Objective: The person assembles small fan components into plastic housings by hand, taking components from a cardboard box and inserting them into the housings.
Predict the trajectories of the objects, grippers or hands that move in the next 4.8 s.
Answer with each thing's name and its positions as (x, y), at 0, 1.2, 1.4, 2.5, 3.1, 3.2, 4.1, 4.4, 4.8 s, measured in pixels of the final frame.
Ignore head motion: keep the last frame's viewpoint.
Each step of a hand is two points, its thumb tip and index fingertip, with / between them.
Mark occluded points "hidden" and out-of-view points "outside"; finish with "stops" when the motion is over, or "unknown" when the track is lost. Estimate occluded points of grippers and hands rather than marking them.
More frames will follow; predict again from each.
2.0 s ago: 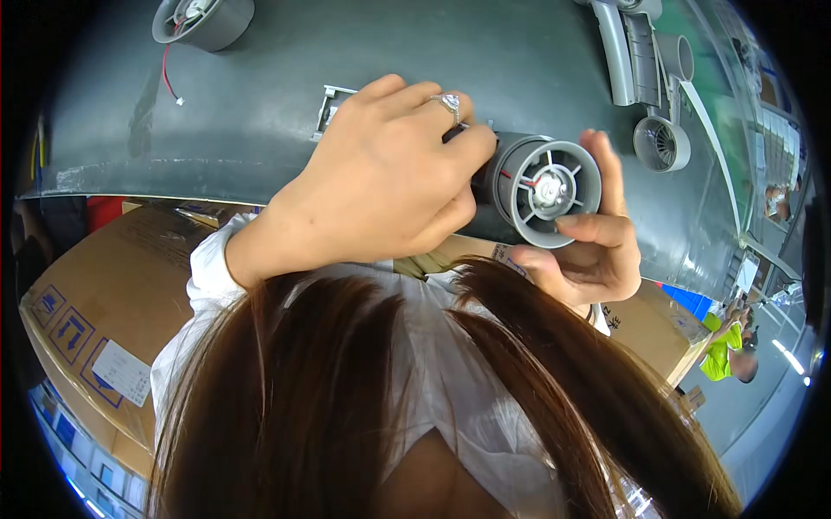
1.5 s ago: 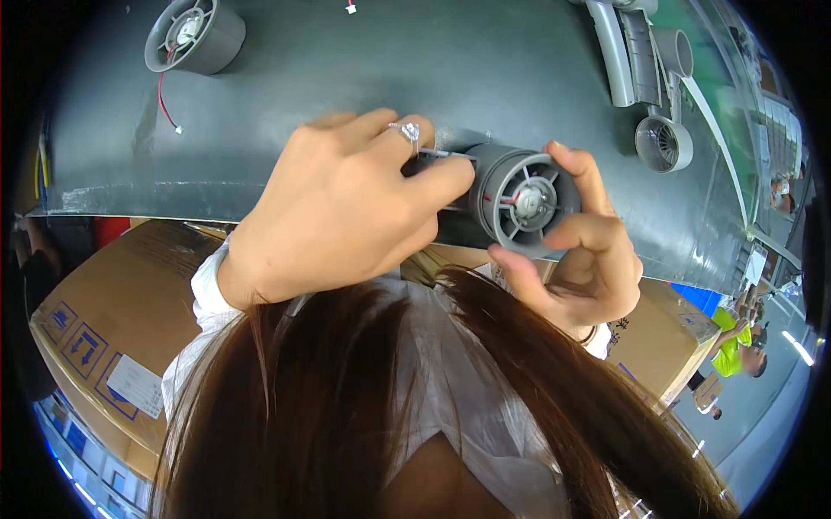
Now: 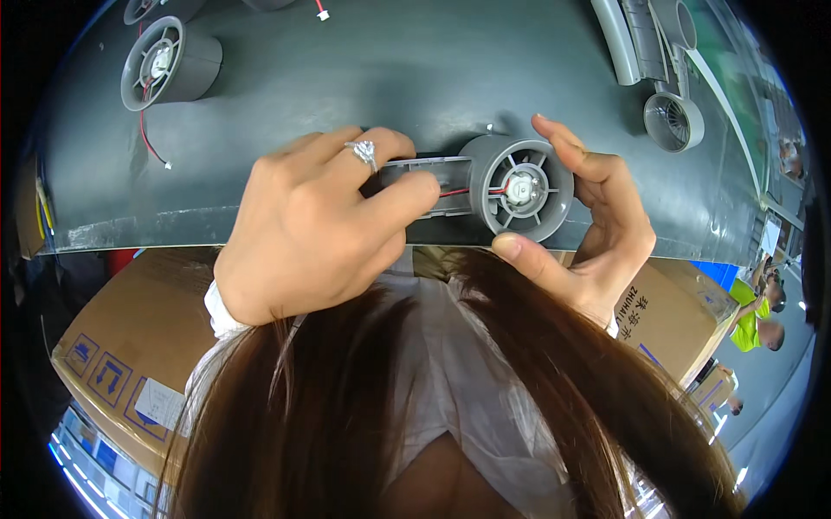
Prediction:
gray fan housing with handle: (448, 186) outside hidden hidden hidden hidden hidden hidden hidden
round gray fan motor with red wire: (521, 189) outside hidden hidden hidden hidden hidden hidden hidden
gray fan housing with handle: (613, 29) (613, 29) (613, 29) (528, 56) (446, 115) (464, 109) (486, 115) (493, 135) (521, 128)
round gray fan motor with red wire: hidden hidden outside outside outside outside hidden (674, 38) (637, 185)
left hand: (365, 212)/(384, 199) (123, 27)/(115, 48) unknown
right hand: (499, 240)/(549, 144) (520, 200)/(571, 140) (582, 123)/(632, 88) (529, 136)/(540, 66) (565, 223)/(525, 177) (534, 6)/outside unknown

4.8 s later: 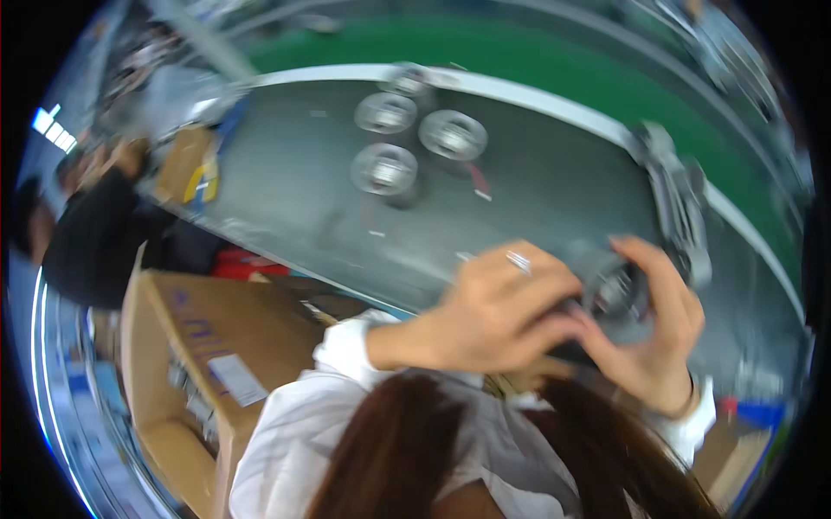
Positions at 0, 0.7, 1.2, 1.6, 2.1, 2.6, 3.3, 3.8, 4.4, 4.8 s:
gray fan housing with handle: (572, 276) (603, 257) (603, 257) (603, 257) (603, 257) (603, 257) (563, 277) (560, 265) (550, 270) (556, 265)
round gray fan motor with red wire: (610, 288) (619, 302) (630, 283) (640, 276) (639, 276) (625, 278) (665, 270) (681, 271) (703, 274) (692, 281)
left hand: (572, 338)/(569, 280) (566, 314)/(566, 303) (576, 284)/(573, 291) (582, 256)/(586, 284) (587, 267)/(570, 286) (566, 258)/(556, 274) (535, 304)/(553, 252) (536, 284)/(548, 251) (531, 290)/(537, 276) (531, 269)/(561, 242)
right hand: (589, 317)/(626, 248) (581, 332)/(644, 255) (606, 324)/(633, 259) (645, 312)/(640, 270) (649, 312)/(645, 262) (599, 318)/(632, 283) (648, 292)/(675, 272) (658, 300)/(689, 278) (668, 310)/(709, 284) (674, 305)/(696, 282)

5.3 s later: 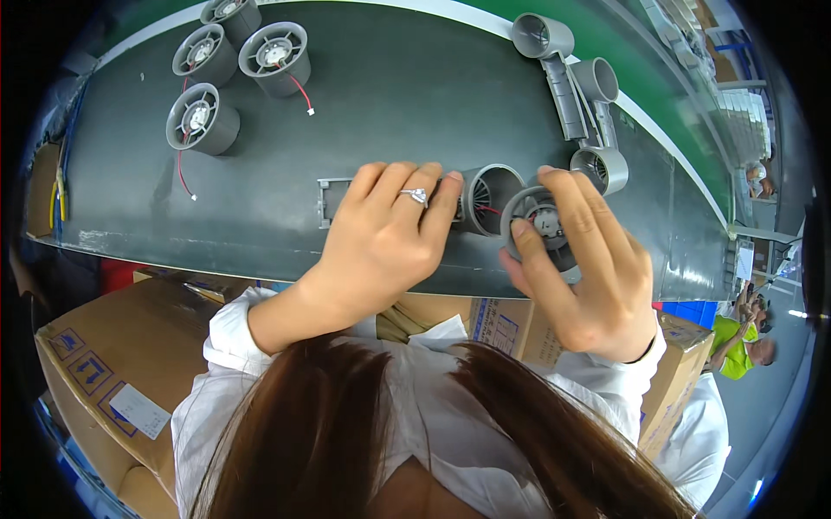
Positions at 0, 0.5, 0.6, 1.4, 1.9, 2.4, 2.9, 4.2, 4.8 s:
gray fan housing with handle: (454, 204) (454, 206) (455, 206) (455, 209) (456, 216) (454, 217) (454, 220) (450, 226) (422, 244)
round gray fan motor with red wire: (543, 227) (517, 213) (518, 213) (507, 200) (508, 203) (506, 211) (510, 218) (500, 233) (482, 279)
left hand: (429, 215)/(447, 176) (443, 236)/(452, 202) (450, 235)/(448, 207) (446, 235)/(441, 208) (443, 230)/(437, 211) (439, 226)/(434, 205) (433, 219)/(439, 208) (424, 230)/(436, 212) (416, 262)/(403, 251)
right hand: (527, 245)/(533, 217) (504, 249)/(507, 215) (504, 250)/(507, 216) (472, 243)/(524, 191) (494, 264)/(522, 190) (479, 263)/(520, 206) (476, 259)/(516, 214) (478, 279)/(510, 229) (445, 332)/(536, 228)

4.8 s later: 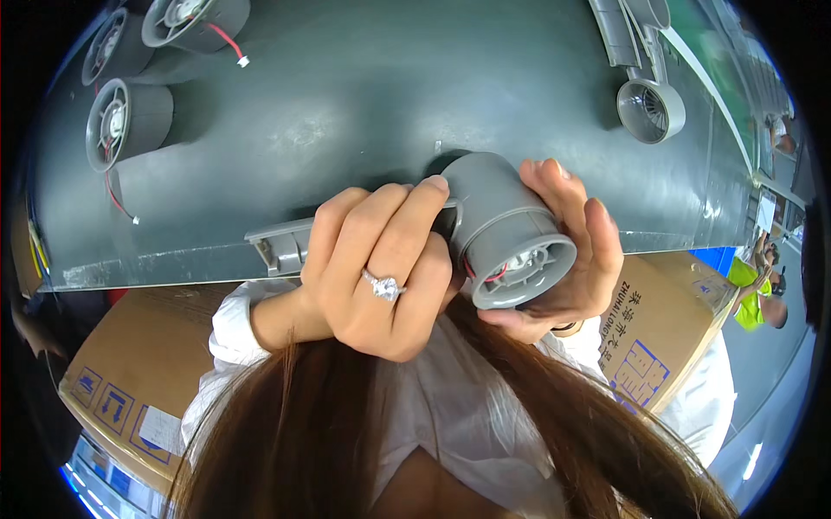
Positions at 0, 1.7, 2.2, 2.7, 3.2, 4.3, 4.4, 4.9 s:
gray fan housing with handle: (435, 218) (405, 200) (406, 204) (413, 206) (419, 201) (406, 199) (408, 198) (413, 201)
round gray fan motor with red wire: (519, 263) (487, 200) (487, 203) (481, 207) (487, 201) (477, 203) (481, 202) (485, 204)
left hand: (430, 235)/(410, 225) (345, 224)/(363, 211) (348, 240)/(364, 229) (375, 221)/(379, 209) (365, 213)/(352, 222) (345, 196)/(326, 234) (346, 196)/(326, 232) (349, 213)/(316, 230)
right hand: (472, 321)/(599, 203) (459, 241)/(522, 123) (458, 244)/(522, 118) (439, 241)/(511, 120) (439, 223)/(517, 122) (436, 229)/(513, 126) (436, 235)/(513, 129) (432, 235)/(515, 132)

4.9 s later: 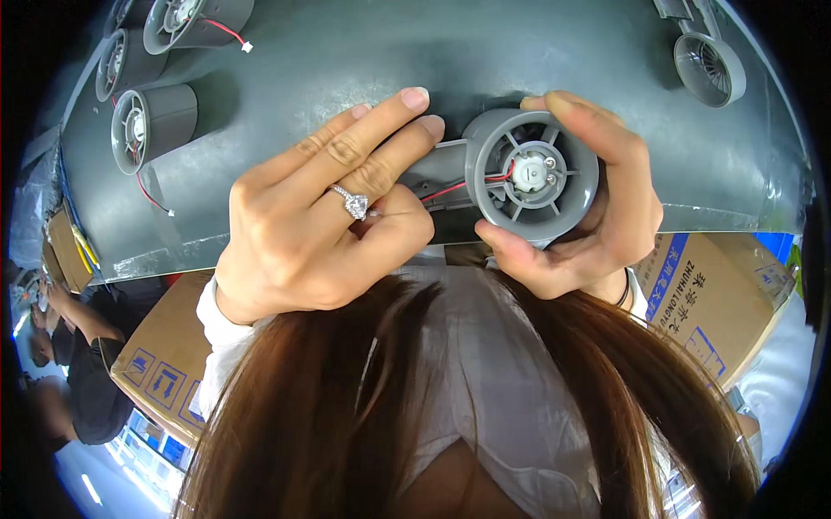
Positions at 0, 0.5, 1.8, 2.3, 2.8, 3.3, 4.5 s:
gray fan housing with handle: (673, 8) (673, 8) (673, 8) (673, 8) (673, 8) hidden (448, 134)
left hand: (388, 187)/(350, 209) (382, 184)/(348, 197) (388, 207)/(407, 173) unknown
right hand: (480, 208)/(564, 87) (483, 204)/(564, 88) (482, 184)/(469, 169) (527, 165)/(521, 143) (578, 116)/(593, 87) outside (469, 65)/(427, 38)

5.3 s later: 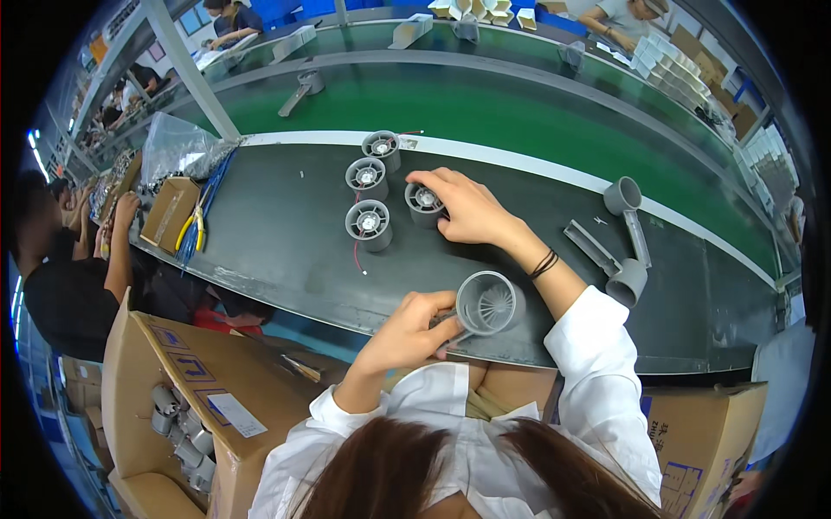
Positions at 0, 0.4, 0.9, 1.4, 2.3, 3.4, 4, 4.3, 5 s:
gray fan housing with handle: (465, 315) (463, 302) (469, 297) (485, 282) (491, 289) stops
round gray fan motor with red wire: (426, 201) (499, 209) (508, 220) (553, 235) (572, 290) (568, 300) (552, 288) (540, 286) (530, 278)
left hand: (464, 324)/(464, 322) (459, 308)/(454, 294) (460, 298)/(467, 279) (477, 273)/(482, 259) (518, 290)/(510, 294) (514, 299)/(502, 307) (479, 305)/(474, 281) (487, 305)/(488, 281) (481, 301)/(483, 288)
right hand: (437, 222)/(413, 178) (488, 226)/(503, 185) (511, 242)/(488, 204) (536, 252)/(552, 216) (551, 307)/(574, 259) (540, 336)/(556, 301) (543, 301)/(540, 283) (530, 301)/(525, 281) (510, 311)/(523, 275)

